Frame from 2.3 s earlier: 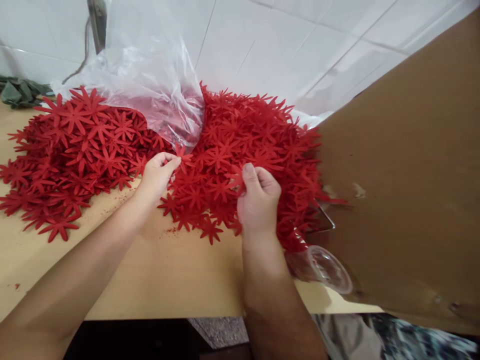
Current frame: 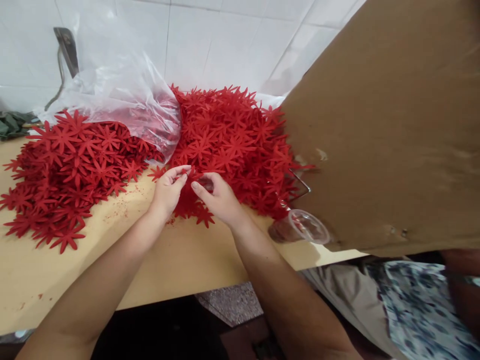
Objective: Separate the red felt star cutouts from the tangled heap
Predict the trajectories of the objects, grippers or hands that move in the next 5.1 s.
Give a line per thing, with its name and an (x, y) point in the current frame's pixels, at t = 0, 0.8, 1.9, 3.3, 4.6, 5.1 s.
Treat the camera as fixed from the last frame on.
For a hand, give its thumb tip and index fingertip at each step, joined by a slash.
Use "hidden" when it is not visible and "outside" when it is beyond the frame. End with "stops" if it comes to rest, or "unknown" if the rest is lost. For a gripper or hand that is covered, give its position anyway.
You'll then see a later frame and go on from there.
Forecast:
stack of red felt stars: (193, 177) (185, 172) (194, 176) (198, 179) (196, 177) (202, 172)
left hand: (189, 176)/(192, 168) (178, 168)/(179, 169) (190, 178)/(190, 177) (200, 179)/(199, 176) (198, 185)/(198, 175) (201, 181)/(196, 173)
right hand: (191, 184)/(195, 181) (190, 175)/(195, 184) (195, 181)/(193, 177) (199, 176)/(203, 191) (198, 179)/(198, 174) (206, 173)/(211, 185)

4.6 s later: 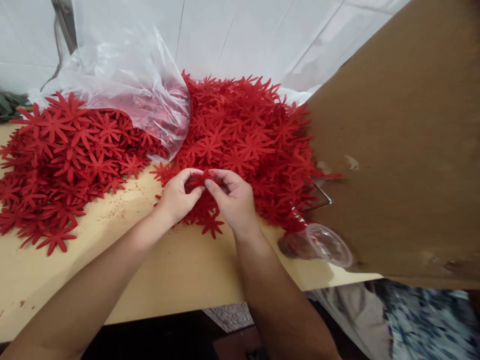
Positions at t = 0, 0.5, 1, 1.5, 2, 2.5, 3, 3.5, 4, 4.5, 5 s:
stack of red felt stars: (204, 179) (212, 173) (192, 170) (189, 164) (217, 182) (210, 177) (192, 167) (211, 183) (207, 180) (180, 165) hidden
red felt star: hidden hidden (218, 184) (240, 176) hidden hidden hidden hidden hidden hidden hidden
left hand: (205, 188)/(206, 176) (209, 184)/(204, 174) (186, 167)/(181, 174) (186, 168)/(182, 175) (214, 185)/(211, 185) (211, 180)/(203, 184) (187, 168)/(184, 172) (206, 183)/(205, 184) (204, 181)/(206, 182) (174, 162)/(172, 170) (215, 198)/(211, 181)
right hand: (206, 181)/(206, 175) (216, 175)/(220, 188) (206, 183)/(211, 183) (227, 170)/(228, 183) (217, 177)/(216, 195) (209, 182)/(209, 199) (216, 177)/(224, 176) (214, 177)/(215, 183) (211, 179)/(215, 194) (225, 179)/(236, 196) (225, 208)/(229, 192)

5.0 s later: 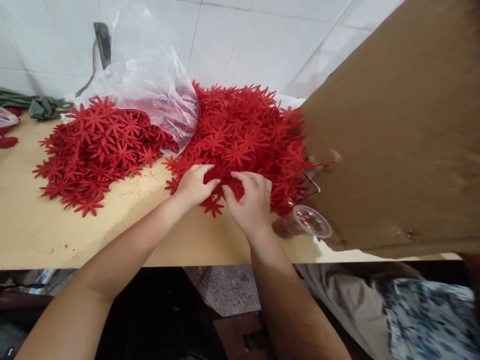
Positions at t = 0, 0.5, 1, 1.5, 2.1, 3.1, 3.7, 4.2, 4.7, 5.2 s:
stack of red felt stars: hidden hidden (158, 175) (157, 185) (164, 173) (158, 176) (158, 183) (167, 178) (180, 167) (171, 169)
dark red felt star: hidden hidden hidden hidden hidden hidden hidden (160, 190) (170, 207) (170, 207)
left hand: (217, 180)/(215, 167) (177, 194)/(181, 186) (158, 180)/(163, 179) (154, 176)/(162, 186) (163, 181)/(165, 175) (153, 175)/(156, 174) (155, 181)/(156, 175) (158, 182)/(158, 178) (166, 189)/(168, 182) (177, 177)/(176, 171)
right hand: (225, 187)/(229, 175) (194, 209)/(195, 198) (196, 200)/(197, 191) (160, 184)/(157, 185) (167, 171)/(173, 181) (162, 173)/(168, 181) (165, 174)/(171, 173) (166, 172)/(171, 177) (177, 162)/(184, 178) (174, 162)/(179, 180)

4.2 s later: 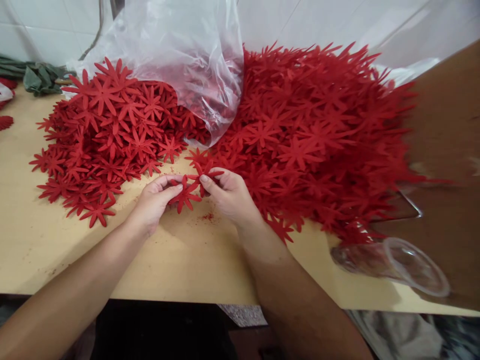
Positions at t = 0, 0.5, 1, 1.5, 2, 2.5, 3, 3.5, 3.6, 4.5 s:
stack of red felt stars: (197, 182) (218, 169) (205, 171) (204, 171) (195, 173) (202, 168) (198, 167) (197, 169) stops
dark red felt star: (185, 196) (196, 218) stops
left hand: (184, 188)/(183, 180) (194, 197)/(196, 186) (213, 183)/(209, 173) (201, 180)/(196, 181) (189, 176)/(185, 178) (197, 181)/(195, 180) (191, 177)/(185, 181) (192, 179)/(192, 182) (193, 179)/(191, 182) (190, 178)/(184, 181)
right hand: (199, 176)/(201, 180) (216, 162)/(221, 183) (214, 163)/(214, 187) (211, 167)/(207, 169) (253, 153)/(282, 126) (203, 168)/(206, 183) (207, 175)/(220, 163) (197, 177)/(196, 176) (200, 175)/(200, 175) (214, 164)/(219, 166)

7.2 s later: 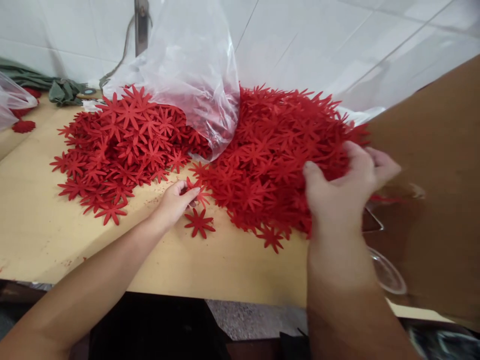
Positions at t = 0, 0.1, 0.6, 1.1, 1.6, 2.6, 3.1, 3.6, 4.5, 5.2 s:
stack of red felt stars: (197, 193) (197, 193) (193, 192) (193, 194) (194, 186) (201, 194) (204, 190) (173, 172) (196, 189) (200, 192)
left hand: (199, 189)/(195, 192) (201, 189)/(197, 192) (197, 187)/(198, 191) (194, 192)/(198, 190) (191, 191)/(192, 180) (197, 185)/(198, 190) (201, 184)/(198, 191) (176, 168)/(173, 178) (195, 183)/(193, 190) (196, 183)/(196, 190)

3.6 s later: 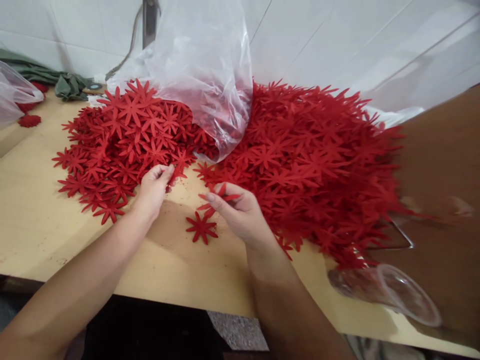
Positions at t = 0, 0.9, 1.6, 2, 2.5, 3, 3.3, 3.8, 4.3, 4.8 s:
stack of red felt stars: (175, 172) (198, 192) (203, 195) (207, 192) (200, 187) (194, 183) (193, 186) (199, 194) (200, 191) (205, 186)
left hand: (179, 168)/(174, 179) (197, 185)/(195, 192) (199, 185)/(198, 193) (203, 187)/(202, 191) (200, 184)/(193, 194) (192, 177)/(185, 187) (195, 183)/(189, 191) (201, 190)/(194, 195) (202, 188)/(195, 196) (201, 187)/(198, 194)
right hand: (208, 192)/(216, 201) (197, 196)/(197, 191) (199, 194)/(201, 195) (204, 189)/(204, 198) (199, 192)/(196, 198) (209, 188)/(211, 192) (211, 186)/(220, 197) (293, 170)/(337, 147) (199, 194)/(198, 192) (205, 190)/(208, 193)

